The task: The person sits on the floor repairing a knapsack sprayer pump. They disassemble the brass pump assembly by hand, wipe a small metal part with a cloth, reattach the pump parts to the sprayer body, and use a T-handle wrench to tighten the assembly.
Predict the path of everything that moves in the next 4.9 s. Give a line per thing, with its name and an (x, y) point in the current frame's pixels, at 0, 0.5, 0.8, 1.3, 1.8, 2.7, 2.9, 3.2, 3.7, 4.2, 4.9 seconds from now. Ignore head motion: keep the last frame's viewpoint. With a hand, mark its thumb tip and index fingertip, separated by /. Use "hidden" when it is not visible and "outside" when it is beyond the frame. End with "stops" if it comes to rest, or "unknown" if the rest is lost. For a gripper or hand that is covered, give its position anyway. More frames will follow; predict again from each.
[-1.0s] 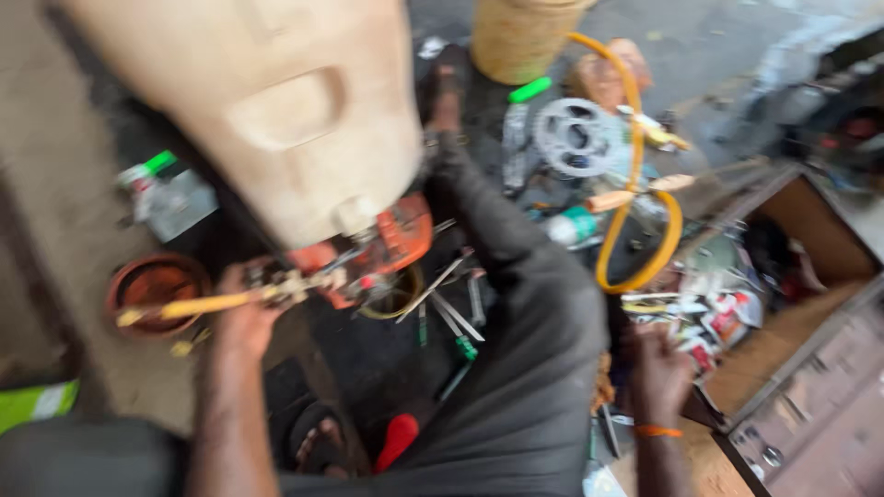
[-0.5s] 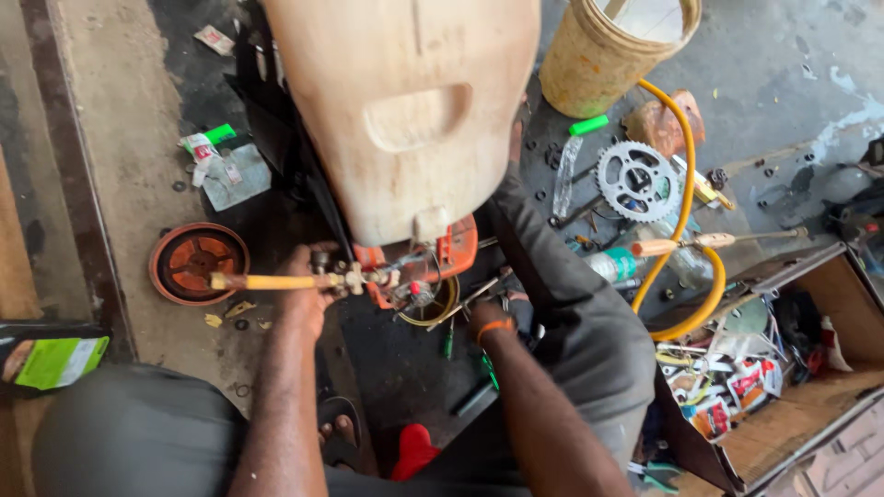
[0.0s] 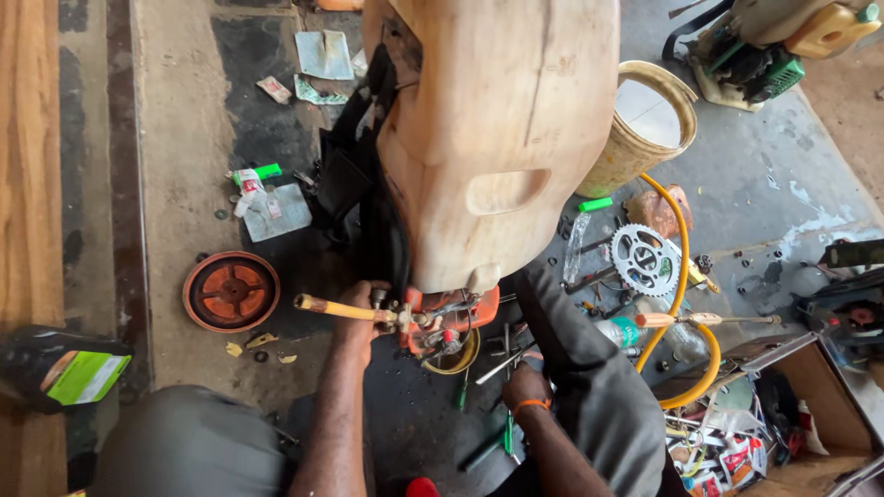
metal T-handle wrench: (506, 363) (577, 385) (583, 289) (546, 278) (552, 313) (565, 319) (559, 304) (636, 318) (573, 326) (559, 320) (565, 321)
brass pump valve assembly with short yellow hose: (362, 313) (374, 311) (379, 310) (373, 306) (381, 307) (414, 323) (404, 327) (387, 307) (392, 305) (387, 304) (419, 314)
left hand: (381, 288)/(394, 280) (375, 263)/(393, 292) (381, 264)/(392, 291) (380, 261)/(388, 292) (384, 264)/(391, 297) (407, 278)/(408, 291) (406, 280)/(416, 292) (400, 271)/(406, 287) (398, 273)/(404, 292) (399, 272)/(404, 294) (404, 276)/(407, 286)
right hand: (506, 372)/(510, 366) (668, 345)/(615, 364) (727, 263)/(666, 312) (657, 246)/(602, 287) (619, 316)/(635, 294) (639, 328)/(621, 306) (663, 287)/(651, 299) (760, 280)/(751, 288) (684, 276)/(676, 312) (646, 289)/(657, 291) (611, 293)/(631, 265)

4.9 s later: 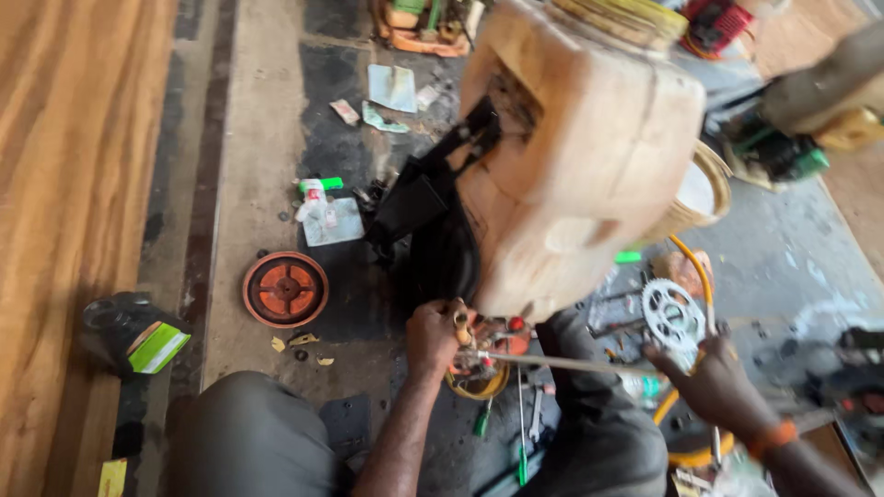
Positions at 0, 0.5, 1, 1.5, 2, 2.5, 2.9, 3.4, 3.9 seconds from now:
metal T-handle wrench: (601, 367) (608, 378) (600, 374) (642, 344) (608, 318) (615, 322) (609, 323) (601, 318) (607, 323)
brass pump valve assembly with short yellow hose: (466, 340) (427, 323) (441, 320) (441, 326) (437, 325) stops
right hand: (656, 347)/(674, 323) (696, 412)/(686, 349) (711, 348)/(694, 379) (832, 366)/(737, 362) (775, 315)/(691, 319) (778, 320)/(703, 326) (780, 316)/(715, 283) (665, 319)/(671, 287) (721, 288)/(692, 319)

